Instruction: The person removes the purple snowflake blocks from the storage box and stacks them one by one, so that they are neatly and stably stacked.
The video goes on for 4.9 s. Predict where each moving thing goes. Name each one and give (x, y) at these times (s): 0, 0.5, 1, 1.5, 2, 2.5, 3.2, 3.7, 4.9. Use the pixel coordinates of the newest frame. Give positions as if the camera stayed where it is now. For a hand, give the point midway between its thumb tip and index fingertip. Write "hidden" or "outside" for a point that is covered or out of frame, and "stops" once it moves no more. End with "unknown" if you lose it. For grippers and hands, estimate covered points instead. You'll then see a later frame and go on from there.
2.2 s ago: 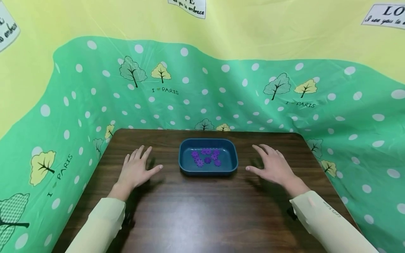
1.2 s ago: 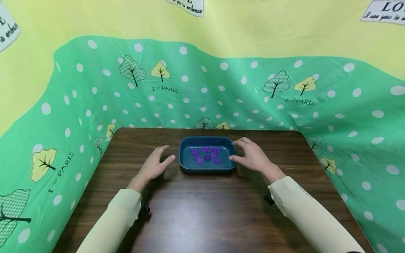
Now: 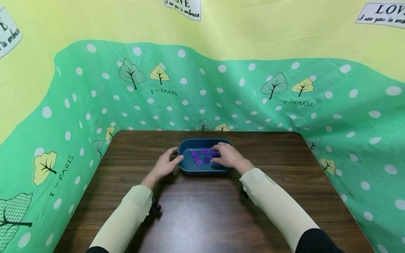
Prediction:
purple snowflake block: hidden hidden hidden hidden hidden hidden (214, 154) (218, 152) (244, 149)
right hand: (217, 156) (216, 156) (216, 157) (216, 158) (216, 159) (216, 158) (218, 156) (223, 153) (250, 150)

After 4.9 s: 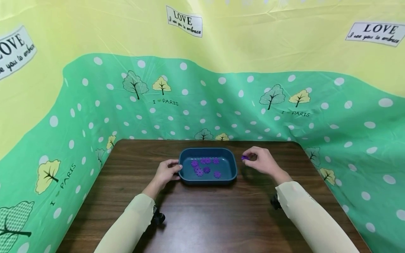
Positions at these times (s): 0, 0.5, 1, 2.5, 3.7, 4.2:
purple snowflake block: (244, 158) (253, 162) (255, 166) (256, 170) stops
right hand: (250, 159) (259, 164) (262, 168) (262, 170) (246, 158) (232, 158)

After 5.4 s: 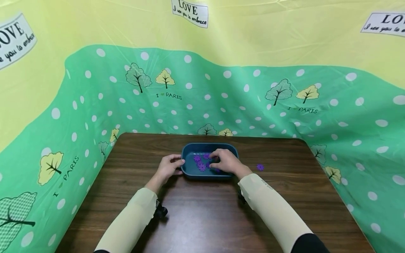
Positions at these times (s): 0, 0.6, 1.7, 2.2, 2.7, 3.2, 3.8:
dark purple snowflake block: (209, 165) (209, 165) (208, 164) (207, 163) (212, 158) (219, 155) (231, 153)
right hand: (215, 163) (213, 166) (212, 165) (211, 164) (217, 159) (224, 157) (235, 155)

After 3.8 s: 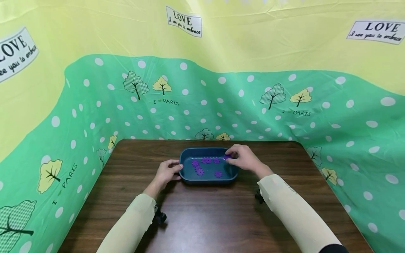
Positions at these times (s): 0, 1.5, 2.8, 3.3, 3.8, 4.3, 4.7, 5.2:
dark purple snowflake block: (228, 157) (255, 164) (256, 170) stops
right hand: (232, 158) (262, 166) (264, 170) unknown

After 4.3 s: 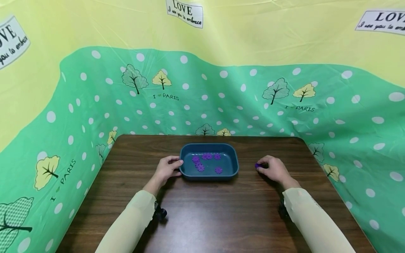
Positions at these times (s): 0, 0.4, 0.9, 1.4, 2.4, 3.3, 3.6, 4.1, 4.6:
right hand: (265, 167) (265, 165) (262, 157) (246, 152) (225, 161) (221, 169) stops

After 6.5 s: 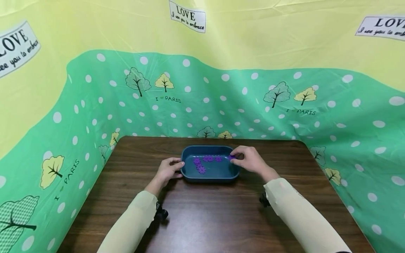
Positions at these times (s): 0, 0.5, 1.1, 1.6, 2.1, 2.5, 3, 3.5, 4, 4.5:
purple snowflake block: (232, 157) (244, 157) (257, 162) (259, 166) stops
right hand: (237, 159) (250, 159) (264, 164) (267, 167) (266, 169) (266, 170) (266, 170) (266, 170) (266, 168) (267, 160)

